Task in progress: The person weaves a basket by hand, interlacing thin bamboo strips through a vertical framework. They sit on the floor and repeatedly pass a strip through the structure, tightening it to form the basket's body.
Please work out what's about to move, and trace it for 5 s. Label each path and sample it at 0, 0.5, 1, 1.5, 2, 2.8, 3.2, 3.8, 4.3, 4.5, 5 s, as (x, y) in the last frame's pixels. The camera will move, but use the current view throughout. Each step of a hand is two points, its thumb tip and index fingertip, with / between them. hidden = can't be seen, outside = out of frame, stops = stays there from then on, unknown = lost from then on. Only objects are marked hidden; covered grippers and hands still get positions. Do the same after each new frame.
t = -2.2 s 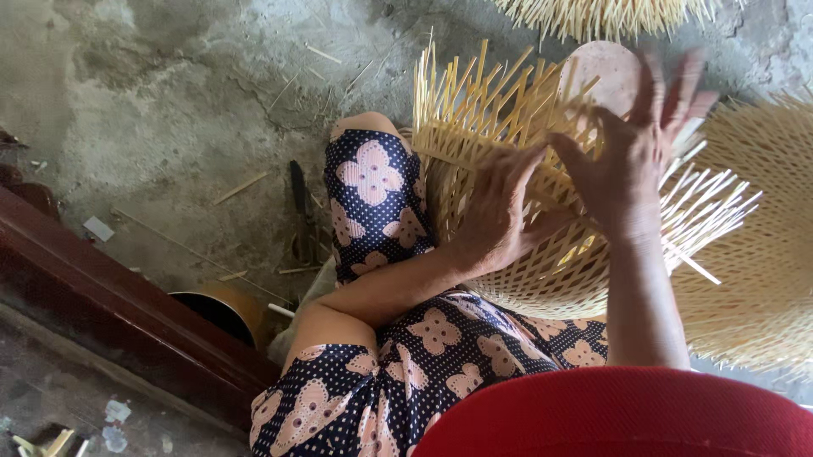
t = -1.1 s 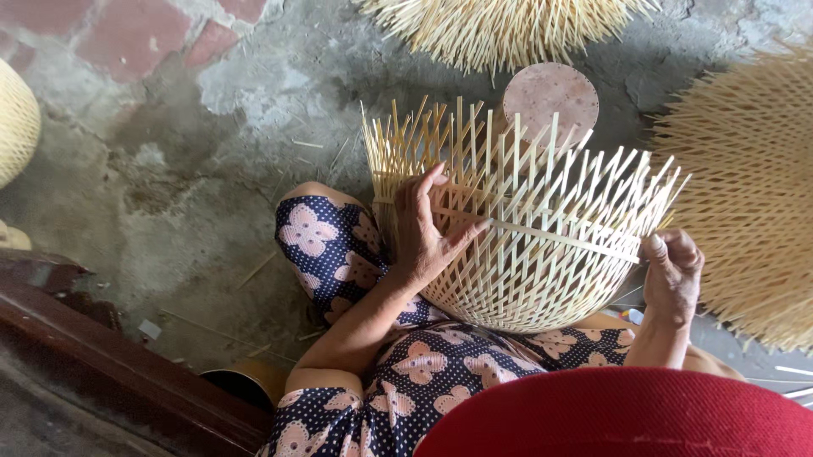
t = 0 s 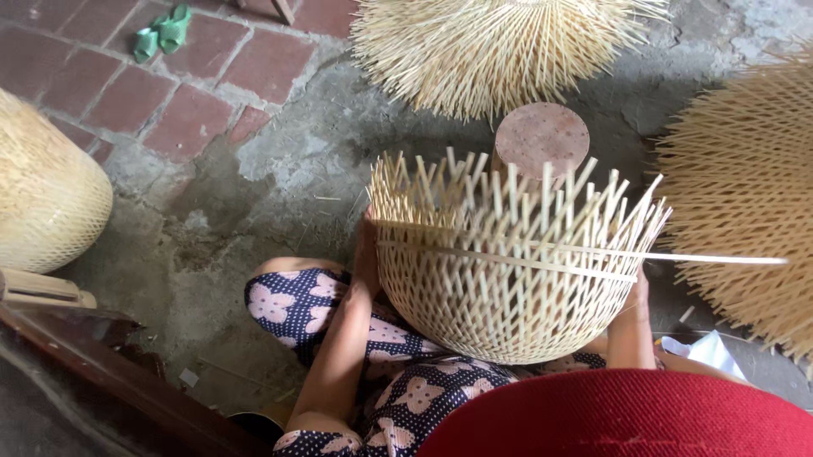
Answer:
bowl-shaped woven bamboo basket: (511, 260) (508, 267) (508, 272) (527, 271) (527, 275) (535, 275) stops
long thin bamboo weaving strip: (635, 255) (644, 270) (643, 270) (650, 286) (656, 294) (658, 291) (656, 288) (656, 283) (576, 273) (575, 270) (665, 301)
left hand: (365, 216)/(392, 203) (362, 220)/(367, 215) (522, 279)/(513, 237) (523, 265)/(528, 229) (520, 269)/(527, 252) (536, 271)/(543, 246) (541, 275)/(559, 231) (544, 277)/(555, 213) (544, 284)/(548, 217) (546, 277)/(559, 231) (539, 275)/(554, 242)
right hand: (636, 242)/(609, 228) (618, 258)/(622, 246) (641, 267)/(636, 256) (568, 265)/(580, 240) (549, 262)/(555, 244) (596, 268)/(598, 260) (571, 266)/(566, 249) (606, 292)/(620, 271) (596, 281)/(593, 279) (587, 273)/(590, 274) (649, 279)/(653, 271)

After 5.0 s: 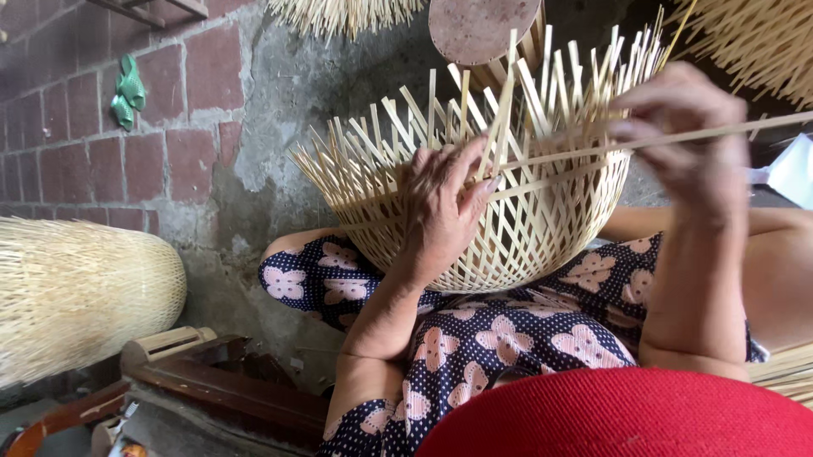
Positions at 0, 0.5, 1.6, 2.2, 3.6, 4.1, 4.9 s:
long thin bamboo weaving strip: (642, 143) (652, 171) (657, 142) (632, 150) (618, 122) (552, 152) (546, 151)
left hand: (497, 181)/(484, 142) (494, 184)/(487, 165) (494, 183)/(485, 160) (499, 176)/(499, 147) (513, 176)/(485, 106) (461, 152)/(433, 110) (444, 196)/(410, 162)
right hand: (610, 127)/(609, 116) (526, 153)/(529, 144) (513, 173)/(515, 161) (553, 148)/(549, 147) (600, 204)/(577, 160) (576, 141)/(579, 150) (581, 139)/(582, 143)

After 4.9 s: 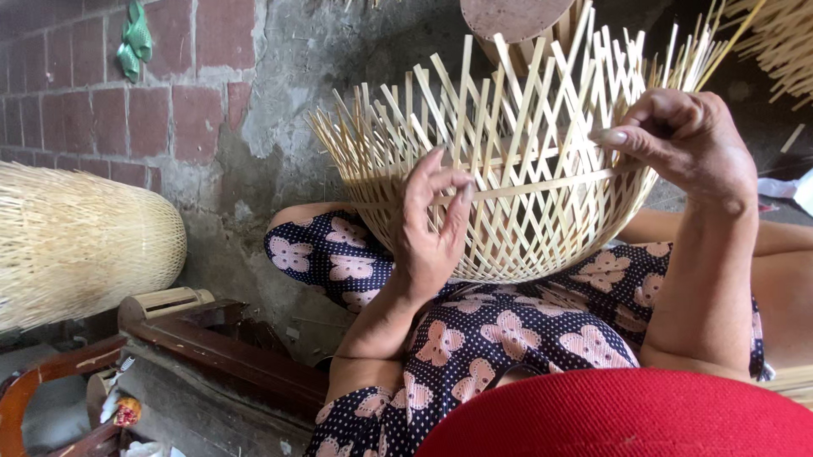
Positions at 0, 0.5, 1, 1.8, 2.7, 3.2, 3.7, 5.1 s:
bowl-shaped woven bamboo basket: (502, 171) (499, 163) (509, 166) (509, 174) (486, 181) (479, 185) (481, 181) (469, 187)
long thin bamboo weaving strip: (578, 146) (585, 139) (580, 140) (580, 146) (572, 142) (692, 125) (711, 120) (680, 124)
left hand: (466, 188)/(434, 150) (476, 237)/(438, 180) (466, 226)/(441, 183) (516, 198)/(508, 168) (519, 202)/(516, 169) (520, 196)/(519, 167) (522, 191)/(520, 167) (520, 190)/(524, 174)
right hand: (618, 136)/(617, 141) (620, 131)/(622, 138) (619, 130)/(621, 137) (618, 132)/(622, 141) (563, 132)/(567, 125) (527, 136)/(540, 130) (532, 149)/(543, 126) (489, 151)/(518, 88)

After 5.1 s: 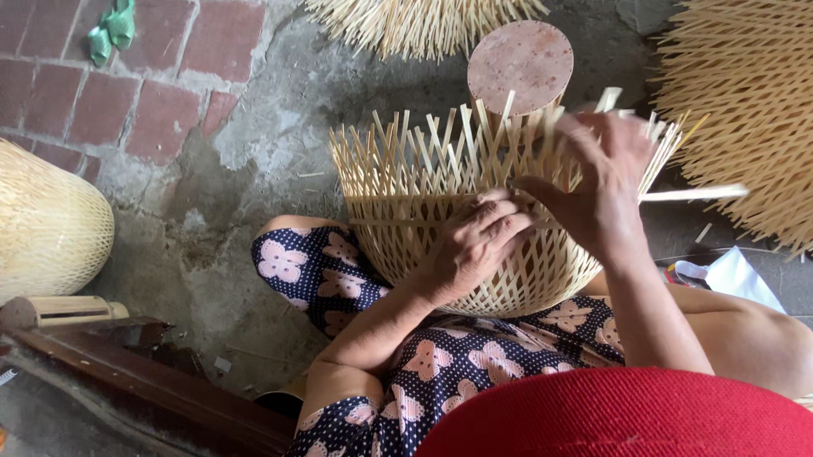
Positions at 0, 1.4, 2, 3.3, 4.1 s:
bowl-shaped woven bamboo basket: (485, 213) (486, 215) (484, 213) (532, 206) (448, 195)
long thin bamboo weaving strip: (661, 196) (654, 195) (645, 200) (642, 190) (547, 162)
left hand: (523, 227)/(533, 213) (520, 238)/(514, 216) (519, 236)/(518, 216) (483, 226)/(469, 196) (373, 164)/(371, 144)
right hand: (513, 185)/(549, 139) (517, 195)/(520, 179) (513, 186)/(525, 168) (706, 190)/(708, 199) (609, 145)/(573, 137)

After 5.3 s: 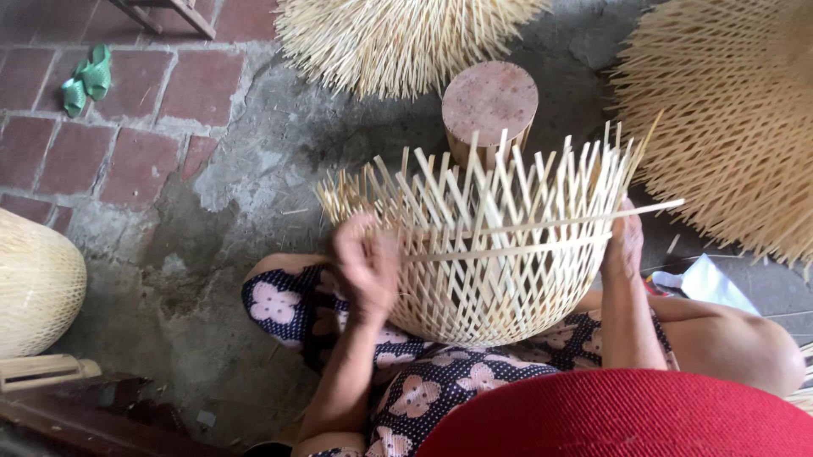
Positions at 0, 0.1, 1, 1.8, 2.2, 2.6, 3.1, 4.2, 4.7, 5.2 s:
long thin bamboo weaving strip: (572, 221) (598, 217) (589, 217) (615, 247) (622, 237) (620, 242) (617, 234) (618, 243) (558, 230) (616, 234)
left hand: (380, 230)/(370, 214) (464, 268)/(438, 227) (470, 255)/(462, 246) (490, 245)/(481, 228) (494, 248)/(481, 227) (496, 238)/(486, 225) (491, 243)/(493, 224) (498, 252)/(495, 224) (501, 250)/(483, 205) (497, 244)/(494, 216)
right hand: (625, 194)/(602, 186) (610, 194)/(596, 188) (616, 212)/(618, 211) (496, 239)/(508, 229) (545, 219)/(532, 208) (534, 206)/(525, 199) (523, 242)/(525, 220) (565, 268)/(568, 253) (547, 228)/(567, 233) (582, 234)/(594, 220)

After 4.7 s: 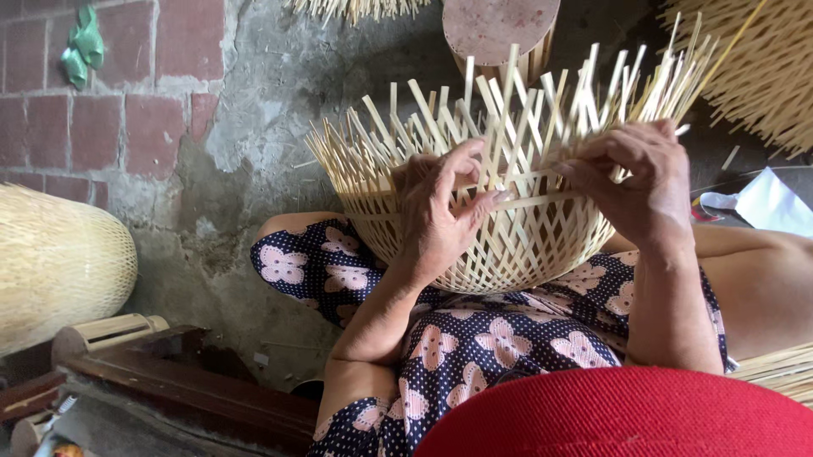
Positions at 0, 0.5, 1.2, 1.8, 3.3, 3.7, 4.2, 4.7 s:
long thin bamboo weaving strip: (572, 165) (641, 162) (646, 175) (629, 201) (597, 154) (616, 153) (627, 156) (625, 161)
left hand: (507, 196)/(478, 147) (502, 189)/(495, 159) (500, 193)/(499, 173) (518, 195)/(518, 180) (517, 183)/(499, 127) (517, 185)/(517, 144) (523, 185)/(518, 150) (527, 184)/(530, 159)
right hand: (559, 165)/(584, 167) (597, 167)/(610, 148) (529, 172)/(546, 175) (533, 173)/(540, 174) (586, 166)/(605, 157) (620, 157)/(635, 145) (566, 175)/(571, 168) (591, 175)/(597, 167)

